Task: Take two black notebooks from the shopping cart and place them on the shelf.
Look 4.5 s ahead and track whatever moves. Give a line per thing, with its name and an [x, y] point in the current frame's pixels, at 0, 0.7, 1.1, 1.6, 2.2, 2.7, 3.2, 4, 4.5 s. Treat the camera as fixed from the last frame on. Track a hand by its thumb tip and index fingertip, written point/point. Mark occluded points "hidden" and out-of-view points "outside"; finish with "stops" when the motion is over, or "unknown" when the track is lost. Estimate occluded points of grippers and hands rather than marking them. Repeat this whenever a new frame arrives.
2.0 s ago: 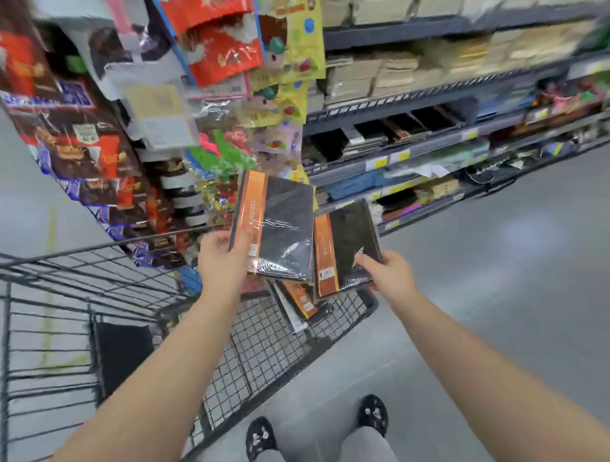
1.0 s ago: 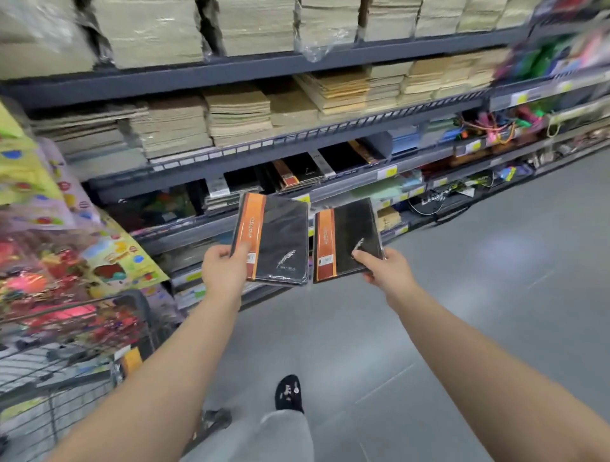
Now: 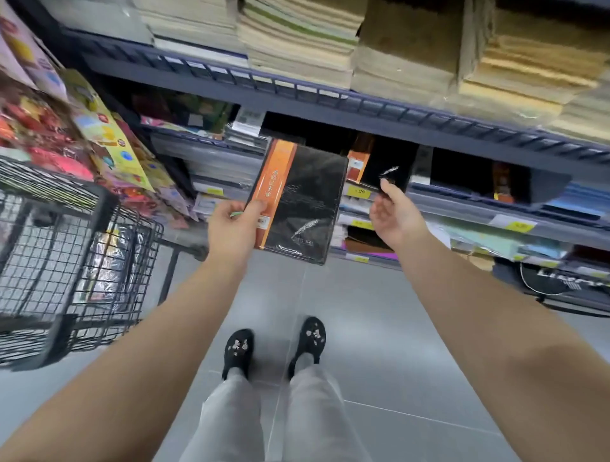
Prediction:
black notebook with orange side band and feather logo: [300, 201] [328, 201] [376, 175] [381, 166] [377, 153] stops
left hand: [263, 199]/[249, 211] [295, 197]/[282, 205] [335, 169]/[337, 176] [308, 202]/[317, 164] [320, 206]/[319, 169] [276, 232]/[284, 181] [161, 263]/[141, 162] outside outside
right hand: [379, 181]/[378, 189] [362, 200]/[351, 217] [388, 203]/[390, 217] [372, 188]/[365, 197] [360, 172]/[368, 178] [314, 238]/[354, 199] [264, 292]/[291, 191] outside outside

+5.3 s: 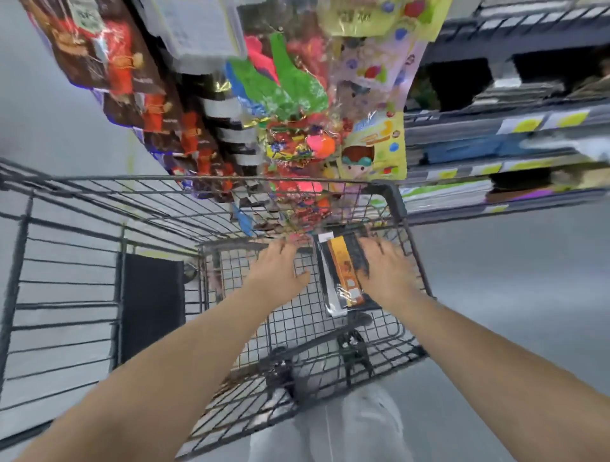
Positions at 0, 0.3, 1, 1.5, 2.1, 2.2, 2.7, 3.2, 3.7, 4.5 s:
small black notebook with orange center band: [347, 270] [347, 270] [326, 274] [294, 268] [296, 247] [299, 233] [558, 185] outside outside outside
black notebook with white band: [331, 281] [331, 281] [358, 261] [343, 270] [352, 278] [363, 277] [603, 285] outside outside outside
left hand: [310, 269]/[294, 240] [323, 283]/[303, 270] [316, 289]/[306, 298] [287, 279]/[274, 292] [279, 259]/[272, 268] [282, 244]/[270, 257] [507, 199]/[453, 216] outside outside outside
right hand: [359, 266]/[362, 238] [354, 286]/[359, 267] [352, 292]/[371, 273] [334, 293]/[369, 288] [351, 283]/[365, 288] [368, 282]/[386, 295] outside outside outside outside

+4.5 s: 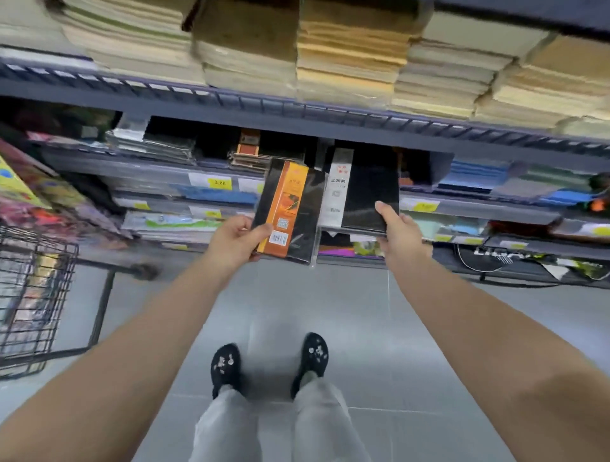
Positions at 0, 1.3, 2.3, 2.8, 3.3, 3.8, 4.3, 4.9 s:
small black notebook with orange center band: [290, 211] [358, 214] [413, 173] [412, 163] stops
black notebook with white band: [360, 191] [343, 157] stops
left hand: [270, 223]/[260, 233] [345, 224]/[335, 237] [338, 234]/[327, 193] [329, 243]/[317, 213] [152, 348]/[124, 294] outside outside outside
right hand: [374, 199]/[384, 211] [366, 232]/[359, 241] [411, 195]/[406, 200] [363, 210]/[365, 213] [189, 332]/[192, 251] outside outside outside

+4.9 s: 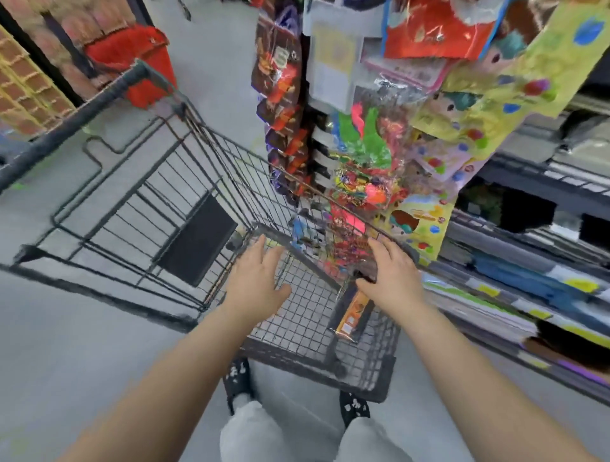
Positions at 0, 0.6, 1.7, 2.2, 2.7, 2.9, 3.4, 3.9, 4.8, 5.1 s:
small black notebook with orange center band: [352, 311] [352, 311] [328, 287] [305, 267] [356, 231] [427, 244] outside outside outside outside
small black notebook with orange center band: hidden hidden [357, 304] [341, 298] [381, 302] [465, 345] outside outside outside outside
left hand: [292, 282]/[279, 243] [302, 300]/[315, 272] [316, 294]/[310, 293] [295, 270]/[286, 274] [336, 231]/[320, 235] [402, 244]/[391, 249] outside outside outside outside
right hand: [356, 277]/[372, 236] [340, 320]/[367, 306] [335, 320]/[362, 326] [328, 308]/[334, 316] [367, 301]/[361, 323] [436, 344]/[439, 380] outside outside outside outside

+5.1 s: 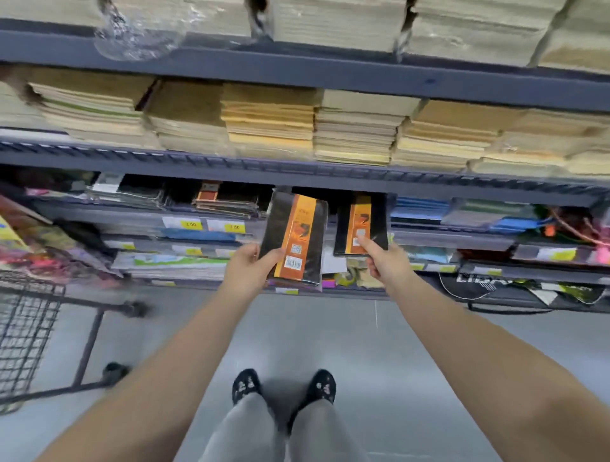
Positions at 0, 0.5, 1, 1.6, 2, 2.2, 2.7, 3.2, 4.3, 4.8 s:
small black notebook with orange center band: [295, 237] [323, 234] [372, 222] [377, 208] [374, 206] [374, 206] [367, 200] stops
small black notebook with orange center band: [361, 225] [373, 209] hidden hidden hidden hidden hidden hidden hidden hidden
left hand: [284, 247]/[279, 257] [313, 243]/[302, 255] [366, 225]/[357, 239] [347, 251]/[333, 216] [352, 263]/[345, 237] [352, 265]/[356, 229] [358, 252]/[351, 220] [364, 226]/[345, 208] [351, 244]/[356, 213] [290, 254]/[281, 215]
right hand: [359, 231]/[368, 245] [376, 217]/[371, 222] [387, 267]/[390, 264] [386, 212]/[385, 220] [382, 241]/[388, 237] [376, 255]/[384, 228] [369, 244]/[379, 221] [368, 231]/[385, 210] [380, 248]/[379, 214] [321, 257]/[314, 221]

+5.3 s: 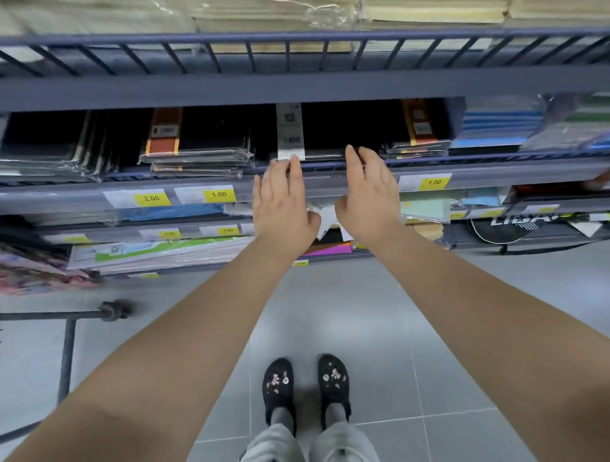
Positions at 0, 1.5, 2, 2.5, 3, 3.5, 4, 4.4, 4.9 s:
black notebook with white band: [324, 131] [302, 132] stops
left hand: [311, 209]/[291, 154] [193, 212]/[173, 171] [180, 185]/[158, 153] [178, 193]/[158, 159] [171, 152]/[157, 147] [186, 166]/[156, 157] [159, 153]/[161, 155] [166, 158]/[156, 148] [179, 162]/[149, 140]
right hand: [346, 198]/[354, 148] [231, 208]/[242, 167] [237, 181]/[262, 138] [238, 192]/[256, 156] [241, 160]/[253, 152] [234, 167]/[249, 149] [236, 155]/[252, 147] [237, 158]/[253, 144] [236, 160]/[257, 137]

